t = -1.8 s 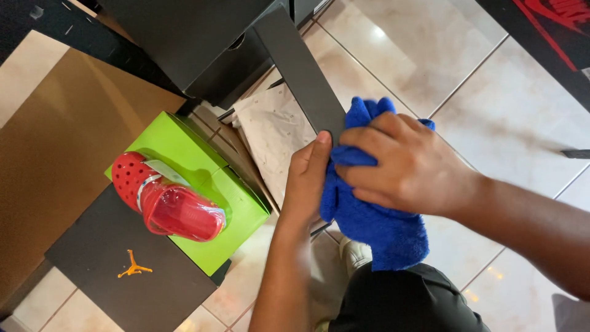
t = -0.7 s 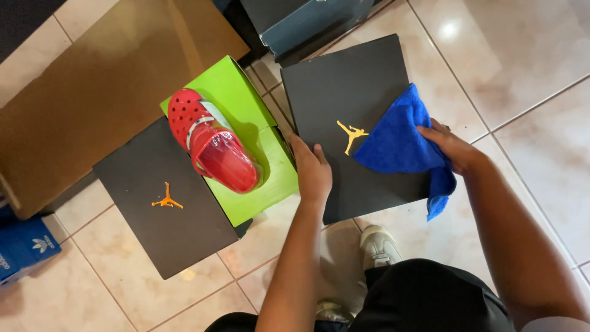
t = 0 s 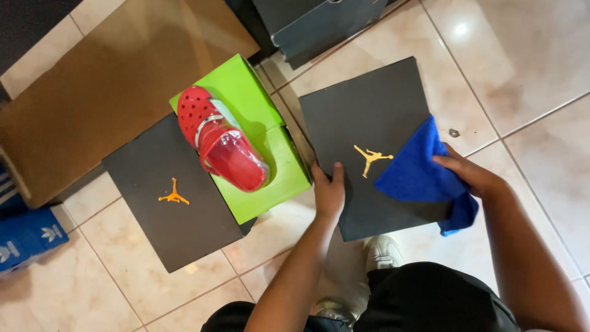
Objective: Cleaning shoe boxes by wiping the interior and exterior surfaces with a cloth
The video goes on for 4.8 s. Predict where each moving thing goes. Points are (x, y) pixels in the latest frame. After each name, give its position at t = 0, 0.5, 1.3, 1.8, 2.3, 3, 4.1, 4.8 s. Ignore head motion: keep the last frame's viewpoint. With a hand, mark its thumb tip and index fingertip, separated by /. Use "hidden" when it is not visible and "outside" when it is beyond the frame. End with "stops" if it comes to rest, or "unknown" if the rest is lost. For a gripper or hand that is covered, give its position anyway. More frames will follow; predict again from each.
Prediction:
blue cleaning cloth: (424, 175) (432, 190) (437, 178) (250, 241) (172, 237) (246, 210) (298, 46) (344, 131)
black Jordan shoe box: (373, 149) (392, 163) (366, 127) (191, 201) (129, 226) (152, 207) (142, 211) (145, 208)
black Jordan shoe box: (304, 14) (304, 14) (304, 14) (304, 14) (304, 14) (304, 14) (275, 4) (344, 19)
left hand: (337, 167)/(324, 161) (343, 181)/(336, 170) (277, 189)/(260, 151) (129, 275)/(137, 262) (108, 275)/(118, 267) (112, 247)/(118, 242) (103, 250)/(104, 245) (101, 251)/(61, 238)
right hand: (436, 156)/(435, 140) (447, 170)/(443, 157) (454, 171)/(445, 112) (245, 233)/(255, 166) (160, 244)/(178, 190) (241, 212)/(228, 192) outside/(309, 12) (348, 77)/(351, 90)

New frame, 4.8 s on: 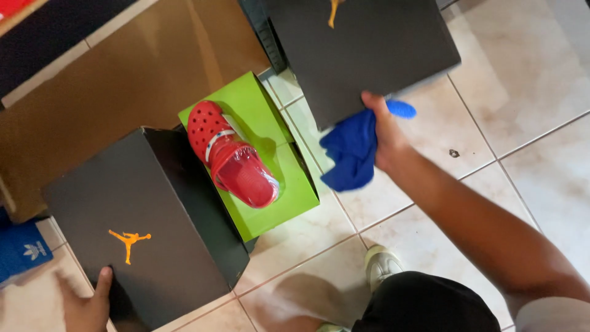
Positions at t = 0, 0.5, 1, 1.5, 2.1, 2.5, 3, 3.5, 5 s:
blue cleaning cloth: (355, 148) (368, 200) (449, 215) (502, 213) (477, 212) (402, 165) (393, 121) (380, 132) (399, 111)
black Jordan shoe box: (143, 229) (176, 215) stops
black Jordan shoe box: (360, 41) (361, 71) (365, 86) (402, 145) (409, 166) (401, 159) (398, 165) (395, 167) (406, 168)
left hand: (98, 278)/(55, 267) (313, 123)/(286, 122) (317, 137)/(316, 120) (349, 193)/(346, 166) (362, 187)/(341, 164) (356, 184)/(343, 160) (353, 183)/(345, 164) (346, 187)/(343, 173) (327, 180)/(347, 170)
right hand: (362, 96)/(359, 108) (381, 154)/(369, 156) (451, 164)/(445, 153) (462, 178)/(453, 154) (454, 188)/(463, 170) (387, 177)/(400, 136) (372, 131)/(383, 95) (358, 141)/(365, 108) (371, 132)/(397, 90)

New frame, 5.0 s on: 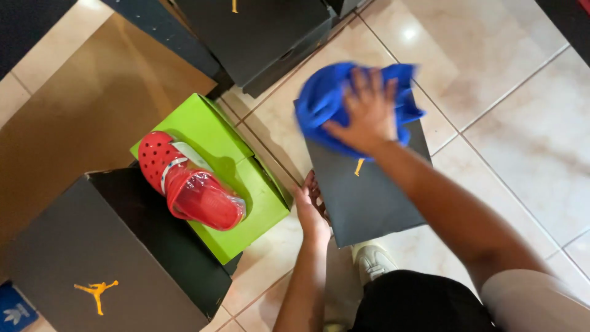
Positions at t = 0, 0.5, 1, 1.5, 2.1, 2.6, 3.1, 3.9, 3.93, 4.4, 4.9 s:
blue cleaning cloth: (350, 106) (375, 121) (379, 140) (386, 121) (361, 146) (400, 94) (413, 113) (404, 95) (393, 84) (369, 176) (356, 154)
black Jordan shoe box: (364, 161) (362, 160) (358, 150) (357, 136) (358, 124) (355, 129) (355, 138) (353, 129) (353, 131) (356, 121) (356, 119)
left hand: (293, 185)/(313, 171) (328, 179)/(310, 168) (326, 173)/(309, 160) (328, 163)/(306, 152) (324, 161)/(308, 149) (324, 160)/(302, 151) (324, 165)/(301, 154) (323, 164)/(299, 154) (323, 164)/(299, 154) (322, 158)/(304, 146) (326, 157)/(300, 142)
right hand: (327, 131)/(344, 86) (364, 155)/(376, 118) (374, 172)/(383, 138) (378, 152)/(388, 117) (358, 180)/(361, 145) (400, 77)/(404, 88) (416, 96)/(414, 102) (393, 79)/(405, 83) (377, 62)/(397, 67) (373, 208)/(363, 170) (352, 184)/(347, 147)

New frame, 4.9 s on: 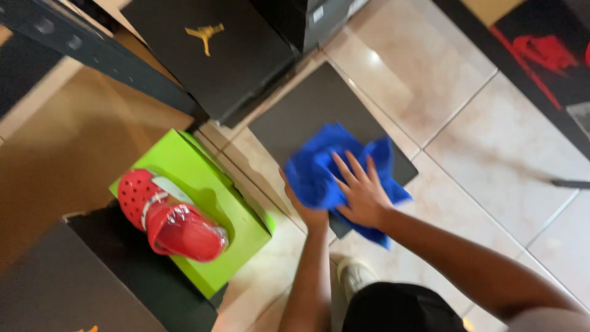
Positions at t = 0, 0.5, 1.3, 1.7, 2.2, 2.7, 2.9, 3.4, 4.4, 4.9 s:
blue cleaning cloth: (336, 175) (357, 183) (381, 142) (344, 199) (400, 155) (507, 121) (530, 130) (436, 105) (383, 106) (375, 117)
black Jordan shoe box: (332, 143) (337, 143) (336, 137) (337, 149) (342, 144) (396, 137) (383, 133) (371, 133) (363, 137) (361, 135)
left hand: (307, 182)/(280, 170) (299, 173)/(281, 162) (303, 173)/(280, 162) (304, 178)/(280, 164) (343, 156)/(308, 135) (552, 149)/(545, 99) (456, 174)/(461, 142) (410, 182)/(410, 156) (406, 188)/(404, 163) (407, 182)/(403, 160)
right hand: (336, 205)/(327, 170) (359, 210)/(353, 175) (372, 173)/(379, 139) (343, 230)/(337, 204) (405, 166)/(398, 163) (485, 146)/(467, 142) (538, 139)/(517, 134) (437, 130)/(455, 94) (373, 139)/(365, 112) (376, 144)/(360, 125)

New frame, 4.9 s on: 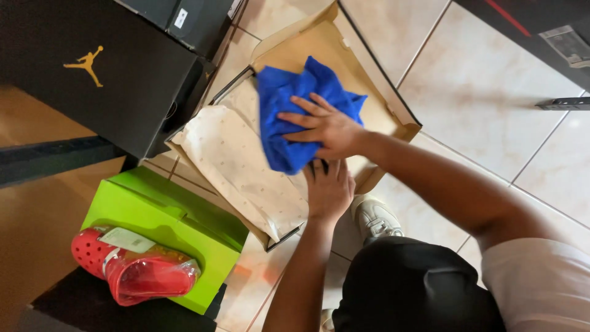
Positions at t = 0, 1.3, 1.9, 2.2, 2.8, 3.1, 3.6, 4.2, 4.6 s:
blue cleaning cloth: (300, 111) (308, 84) (373, 121) (353, 156) (426, 84) (433, 104) (438, 120) (318, 254) (346, 248)
black Jordan shoe box: (290, 134) (297, 132) (306, 131) (306, 130) (310, 141) (303, 141) (308, 148) (271, 147) (269, 171)
left hand: (349, 171)/(339, 150) (334, 160)/(336, 147) (320, 158)/(328, 136) (295, 138)/(304, 112) (298, 147)/(307, 119) (307, 147)/(307, 121) (328, 154)/(332, 132) (261, 133)/(284, 116) (258, 122)/(280, 117)
right hand: (309, 139)/(285, 125) (315, 123)/(306, 88) (366, 157)/(355, 127) (365, 198)/(338, 181) (439, 76)/(436, 72) (449, 84)/(435, 90) (467, 111)/(453, 108) (356, 279)/(322, 271) (348, 232)/(309, 226)

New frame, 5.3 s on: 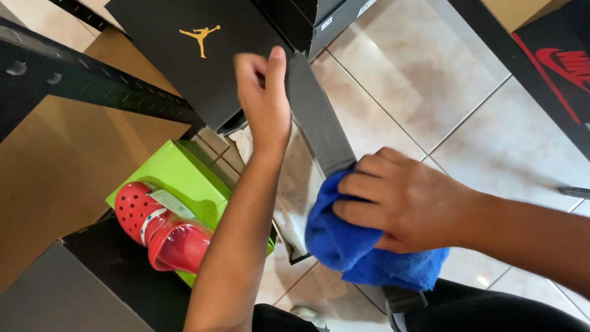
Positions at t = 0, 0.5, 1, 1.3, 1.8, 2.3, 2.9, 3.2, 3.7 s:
blue cleaning cloth: (364, 240) (320, 173) (310, 93) (358, 281) (357, 301) (346, 281) (292, 130) (332, 289) (292, 194)
black Jordan shoe box: (318, 166) (322, 199) (336, 178) (327, 165) (322, 169) (316, 158) (332, 196) (315, 174) (302, 176)
left hand: (272, 55)/(272, 75) (273, 47)/(311, 64) (310, 61)/(282, 22) (278, 36)/(317, 42) (267, 35)/(305, 41) (262, 49)/(294, 56) (264, 70)/(278, 79) (222, 96)/(252, 71) (234, 145)/(219, 132)
right hand: (366, 237)/(338, 209) (320, 154)/(300, 135) (304, 68)/(280, 49) (357, 262)/(342, 257) (347, 277)/(343, 272) (335, 265)/(323, 257) (297, 127)/(275, 100) (341, 261)/(340, 270) (302, 201)/(276, 199)

